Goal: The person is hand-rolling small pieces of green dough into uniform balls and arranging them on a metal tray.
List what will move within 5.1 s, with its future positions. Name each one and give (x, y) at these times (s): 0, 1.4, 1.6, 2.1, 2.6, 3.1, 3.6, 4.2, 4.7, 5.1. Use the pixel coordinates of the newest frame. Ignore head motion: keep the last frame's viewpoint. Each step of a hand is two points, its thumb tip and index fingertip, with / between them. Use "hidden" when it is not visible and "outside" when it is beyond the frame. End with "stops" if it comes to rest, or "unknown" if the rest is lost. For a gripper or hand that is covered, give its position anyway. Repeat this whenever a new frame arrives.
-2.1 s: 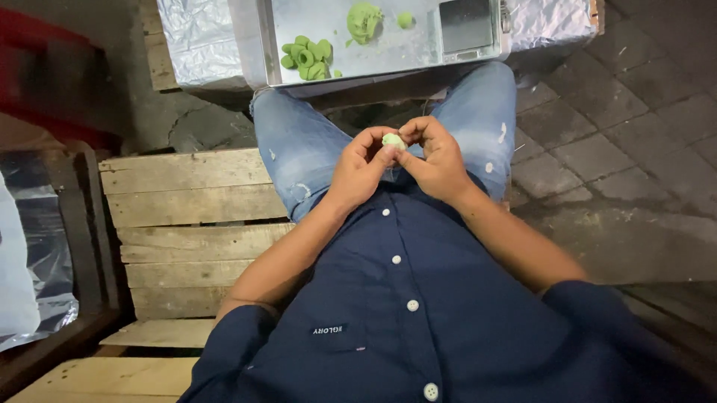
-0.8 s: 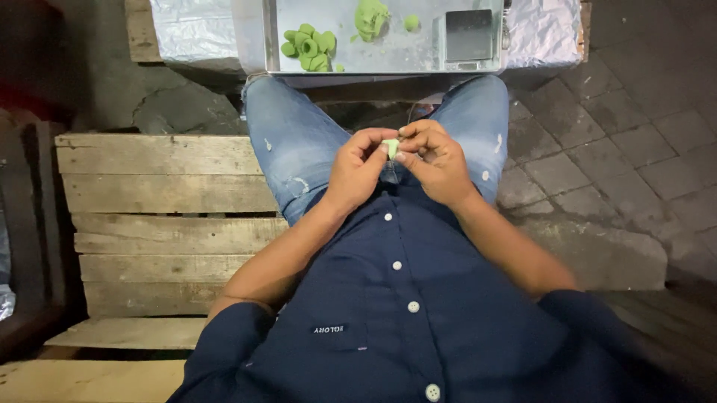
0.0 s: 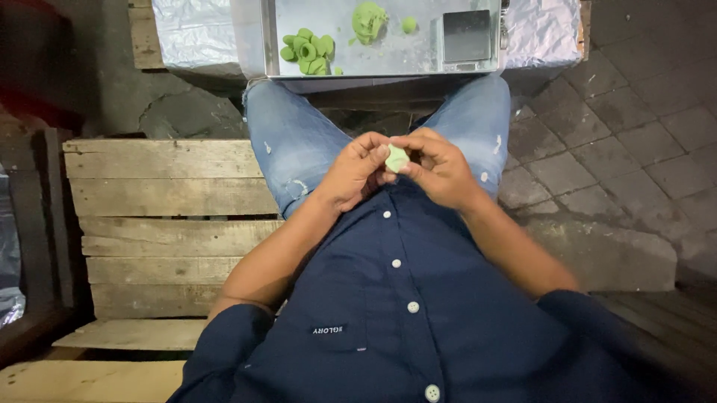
green dough ball: (397, 159) (394, 146) (397, 153) (400, 151) (404, 143) (399, 145) (398, 152) (404, 145) (396, 145) (398, 143)
left hand: (387, 147)/(391, 146) (393, 151)/(394, 134) (387, 145)/(393, 138) (387, 134)/(402, 153) (398, 149)/(396, 137) (390, 149)/(397, 133) (392, 144)/(387, 130) (399, 150)/(404, 135) (387, 140)/(393, 134) (391, 144)/(395, 130)
right hand: (398, 164)/(396, 140) (398, 157)/(408, 139) (396, 160)/(402, 140) (401, 158)/(397, 131) (406, 149)/(402, 141) (401, 151)/(404, 131) (402, 162)/(407, 123) (405, 152)/(409, 134) (405, 159)/(405, 149) (401, 154)/(411, 136)

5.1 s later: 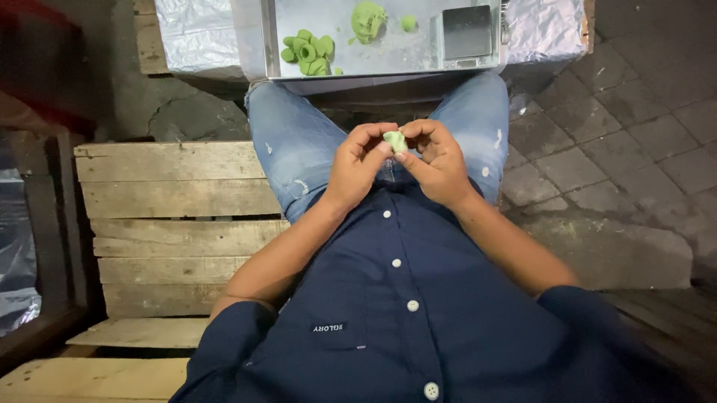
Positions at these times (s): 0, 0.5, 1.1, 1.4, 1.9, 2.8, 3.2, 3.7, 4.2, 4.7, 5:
green dough ball: (395, 141) (399, 147) (384, 151) (376, 169) hidden hidden hidden hidden (356, 208) (352, 183) (370, 191)
left hand: (388, 142)/(392, 128) (391, 144)/(395, 135) (335, 110)/(389, 80) (319, 163)/(383, 82) (382, 354)/(443, 244) (402, 285)/(435, 220) (397, 274)/(419, 225) (358, 261)/(388, 220) (351, 259)/(392, 189) (302, 205)/(352, 144) (346, 262)/(365, 137)
right hand: (399, 152)/(408, 133) (393, 157)/(401, 133) (387, 154)/(379, 131) (379, 171)/(378, 152) (380, 236)/(382, 216) (396, 204)/(376, 155) (365, 197)/(362, 184) (371, 190)/(368, 173) (363, 198)/(361, 182) (365, 197)/(359, 156) (354, 208)/(355, 163)

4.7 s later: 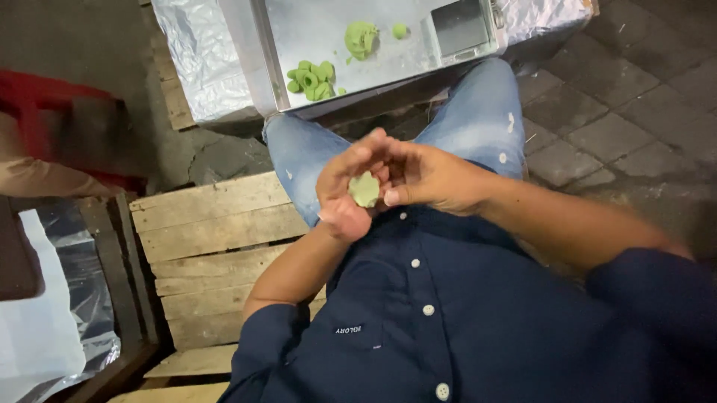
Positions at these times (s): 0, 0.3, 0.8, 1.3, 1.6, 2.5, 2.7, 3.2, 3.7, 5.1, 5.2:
green dough ball: (364, 189) (381, 194) (382, 180) (365, 171) (378, 187) (381, 171) (355, 155) (385, 171) (385, 158) hidden hidden
left hand: (321, 218)/(357, 152) (366, 264)/(362, 144) (370, 241)/(392, 137) (346, 202)/(364, 115) (380, 224)/(394, 140) (375, 223)/(400, 140) (295, 123)/(346, 82) (334, 118)/(410, 92) (338, 117)/(402, 87) (365, 126)/(406, 92) (359, 133)/(403, 103)
right hand: (382, 201)/(369, 163) (373, 213)/(367, 170) (379, 184)/(383, 168) (366, 162)/(374, 157) (373, 165)/(375, 159) (370, 184)/(369, 153) (380, 172)/(392, 115) (392, 184)/(392, 157) (401, 145)/(426, 84) (349, 240)/(330, 151) (385, 202)/(363, 101)

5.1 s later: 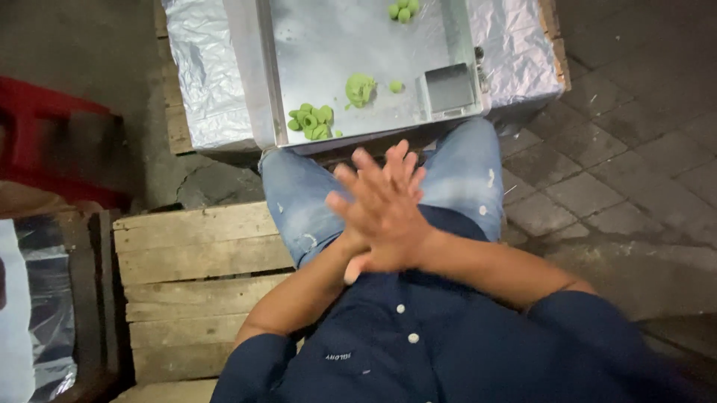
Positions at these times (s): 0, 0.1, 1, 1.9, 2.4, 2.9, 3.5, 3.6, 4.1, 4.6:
green dough ball: hidden hidden (370, 192) (378, 196) (383, 198) (388, 197) (394, 195) (394, 195) (390, 202) (388, 208)
left hand: (358, 171)/(398, 144) (352, 176)/(395, 153) (326, 156)/(380, 128) (354, 162)/(409, 152) (347, 148)/(410, 133) (357, 158)/(408, 153) (365, 149)/(418, 141) (364, 148)/(416, 140) (345, 162)/(402, 153) (333, 171)/(392, 159)
right hand: (334, 281)/(324, 194) (371, 246)/(359, 152) (342, 247)/(323, 144) (339, 312)/(296, 247) (440, 164)/(390, 106) (364, 211)/(355, 125) (467, 141)/(406, 83) (453, 152)/(395, 92) (438, 177)/(379, 130) (429, 178)/(373, 139)

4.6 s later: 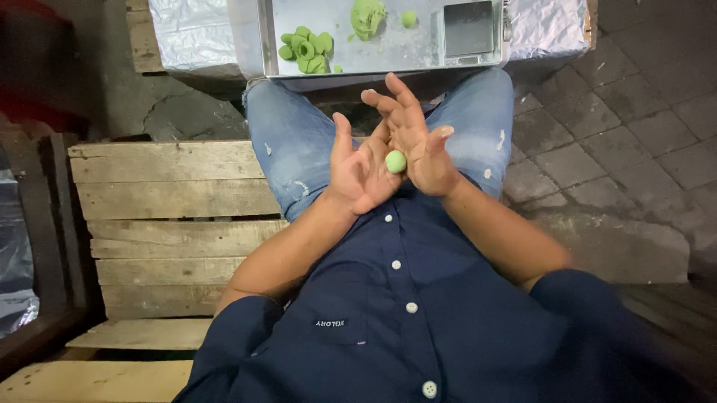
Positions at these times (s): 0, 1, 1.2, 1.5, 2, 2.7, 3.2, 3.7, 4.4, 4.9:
green dough ball: (395, 161) (369, 136) (366, 120) (361, 107) (359, 116) (374, 87) (377, 85) (383, 88) (360, 95) (370, 88)
small pinch of green dough: hidden hidden hidden hidden hidden (390, 66) (390, 79) (396, 71) (405, 60) (391, 65)
left hand: (335, 114)/(404, 107) (371, 104)/(394, 91) (346, 81)/(390, 73) (330, 70)/(381, 61) (331, 79)/(380, 70) (354, 46)/(396, 41) (358, 47)/(397, 40) (399, 91)/(397, 39) (372, 105)/(363, 52) (374, 89)/(380, 32)
right hand: (452, 131)/(388, 79) (420, 9)/(417, 5) (405, 24)/(402, 2) (401, 23)/(395, 15) (406, 21)/(392, 20) (394, 72)/(391, 56) (392, 81)/(389, 69) (390, 85)/(390, 78) (408, 58)/(406, 54) (394, 70)/(387, 65)

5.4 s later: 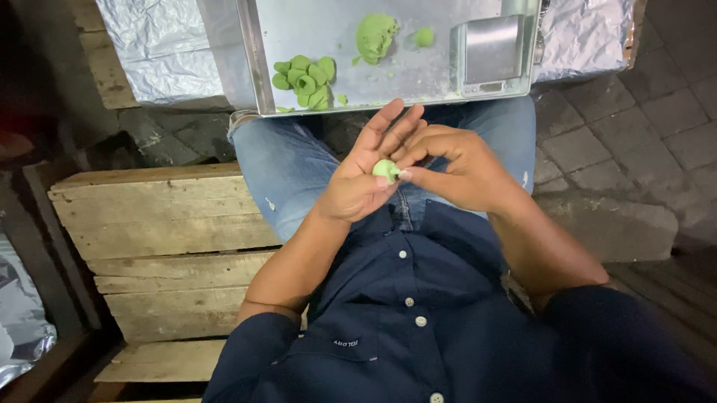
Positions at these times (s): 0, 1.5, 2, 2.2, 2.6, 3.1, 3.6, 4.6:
green dough ball: (385, 171) (414, 234) (400, 215) (394, 220) hidden hidden hidden hidden
left hand: (390, 179)/(394, 102) (369, 205)/(408, 150) (380, 171)/(409, 134) (390, 192)/(409, 154) (413, 199)/(434, 161) (373, 207)/(438, 170) (331, 226)/(411, 191) (328, 200)/(385, 142)
right hand: (399, 174)/(396, 168) (417, 235)/(416, 216) (393, 249)/(402, 238) (434, 255)/(430, 226) (409, 234)/(422, 223) (406, 343)/(414, 248) (382, 341)/(356, 268) (363, 371)/(333, 324)

